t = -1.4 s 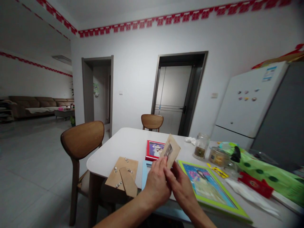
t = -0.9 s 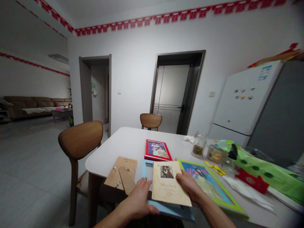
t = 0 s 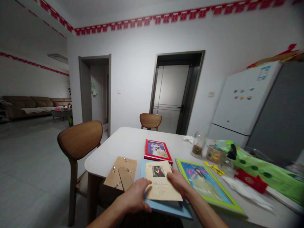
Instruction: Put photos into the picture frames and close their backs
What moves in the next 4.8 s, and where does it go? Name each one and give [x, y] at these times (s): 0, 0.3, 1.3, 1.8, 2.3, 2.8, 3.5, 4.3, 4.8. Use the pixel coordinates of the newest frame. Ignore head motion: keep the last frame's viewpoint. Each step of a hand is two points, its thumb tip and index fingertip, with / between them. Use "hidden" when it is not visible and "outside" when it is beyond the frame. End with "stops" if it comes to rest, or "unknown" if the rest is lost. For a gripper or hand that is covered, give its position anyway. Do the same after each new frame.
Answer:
brown backing board with stand: [121, 175] [121, 175] [123, 174] [125, 171] [160, 182] [161, 183] [161, 183] [161, 184] [157, 181]
left hand: [152, 214]/[152, 182] [150, 213]/[153, 189] [114, 190]/[121, 174] [120, 181]/[125, 168] [161, 203]/[158, 193] [158, 212]/[155, 196] [155, 211]/[150, 196] stops
right hand: [168, 176]/[160, 168] [167, 175]/[163, 168] [129, 187]/[129, 180] [133, 181]/[132, 166] [175, 197]/[167, 183] [166, 196]/[162, 192] [166, 189]/[161, 181] [170, 178]/[169, 182] [153, 177]/[150, 178]

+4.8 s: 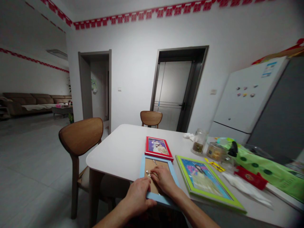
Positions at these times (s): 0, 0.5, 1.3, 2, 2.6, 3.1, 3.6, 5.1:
pink portrait photo with cream backing sheet: hidden hidden hidden hidden hidden [205, 168] [208, 175] [207, 177]
light blue picture frame: [160, 180] [159, 180] [159, 183] [160, 184] [165, 161] [207, 170] [208, 176] [208, 178]
large red picture frame: [158, 148] [158, 148] [158, 148] [158, 148] [158, 148] [158, 148] [158, 148] [159, 176]
left hand: [154, 205]/[151, 192] [154, 206]/[150, 193] [153, 211]/[150, 195] [157, 217]/[155, 193] [168, 166]/[167, 162] [194, 179]/[189, 164] [188, 188]/[180, 171] [174, 201]/[180, 197]
right hand: [153, 173]/[151, 174] [148, 175]/[147, 179] [156, 162]/[157, 164] [155, 160]/[157, 163] [169, 172]/[164, 172] [220, 168]/[213, 168] [208, 166]/[209, 163] [171, 174]/[173, 163]

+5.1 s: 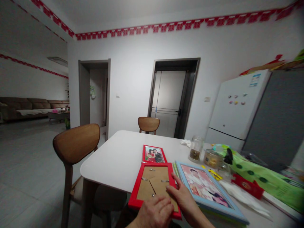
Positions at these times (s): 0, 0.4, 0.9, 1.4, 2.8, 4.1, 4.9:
large red picture frame: [155, 186] [152, 189] [153, 193] [153, 190] [153, 192] [154, 194] [156, 189]
brown backing board with stand: [156, 184] [150, 187] [152, 191] [150, 187] [147, 186] [136, 174] [115, 175]
left hand: [170, 214]/[176, 209] [173, 222]/[174, 223] [138, 189]/[140, 176] [137, 186]/[141, 177] [137, 188]/[142, 180] [133, 169]/[133, 174] [146, 198]/[144, 179]
right hand: [167, 183]/[169, 171] [166, 191]/[163, 184] [163, 185]/[161, 188] [142, 180]/[141, 182] [150, 203]/[146, 205] [147, 178]/[147, 171] [168, 183]/[171, 173]

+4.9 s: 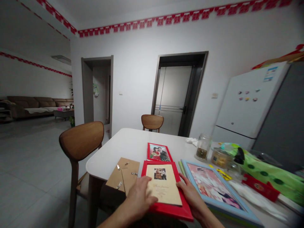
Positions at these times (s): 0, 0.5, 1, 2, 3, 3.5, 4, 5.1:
large red picture frame: [162, 188] [160, 182] [161, 185] [163, 189] [165, 190] [164, 189] [164, 189] [161, 188]
brown backing board with stand: [123, 176] [123, 176] [123, 176] [123, 176] [123, 176] [123, 176] [123, 176] [130, 172]
purple wedding photo with cream backing sheet: [163, 184] [159, 173] [137, 176] [140, 176] [168, 186] [165, 183] [162, 182] [161, 184]
left hand: [153, 197]/[150, 177] [168, 200]/[168, 180] [127, 182]/[127, 168] [137, 189]/[143, 179] [152, 203]/[150, 182] [153, 210]/[151, 186] [154, 208]/[155, 196] [126, 190]/[135, 179]
right hand: [176, 182]/[178, 172] [170, 175]/[176, 165] unknown

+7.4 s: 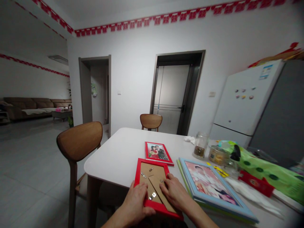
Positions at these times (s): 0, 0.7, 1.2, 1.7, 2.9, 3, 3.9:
left hand: [155, 216]/[149, 188] [154, 212]/[150, 193] [155, 214]/[148, 197] [155, 213]/[147, 197] [155, 222]/[150, 197] [155, 222]/[149, 197] [155, 225]/[150, 198]
right hand: [161, 182]/[162, 186] [153, 204]/[150, 204] [154, 209]/[150, 203] [155, 205]/[151, 202] [146, 180]/[139, 180] [147, 180]/[140, 178] [150, 167]/[152, 169]

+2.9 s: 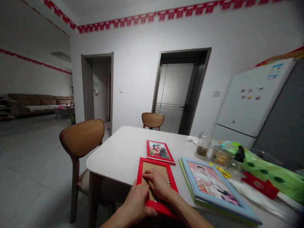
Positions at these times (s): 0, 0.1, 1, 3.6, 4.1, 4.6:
large red picture frame: [158, 185] [157, 185] [157, 188] [222, 181] [218, 181] [218, 181]
small red frame with couple photo: [160, 151] [160, 151] [160, 151] [160, 151] [161, 150] [157, 167]
left hand: [156, 220]/[151, 196] [156, 220]/[151, 195] [157, 223]/[152, 197] [200, 194]/[193, 178] [165, 167]/[161, 155] [166, 201]/[165, 181]
right hand: [148, 179]/[141, 178] [148, 179]/[142, 176] [152, 165]/[154, 168] [234, 179]/[230, 176] [191, 167]/[185, 162] [172, 180]/[170, 170]

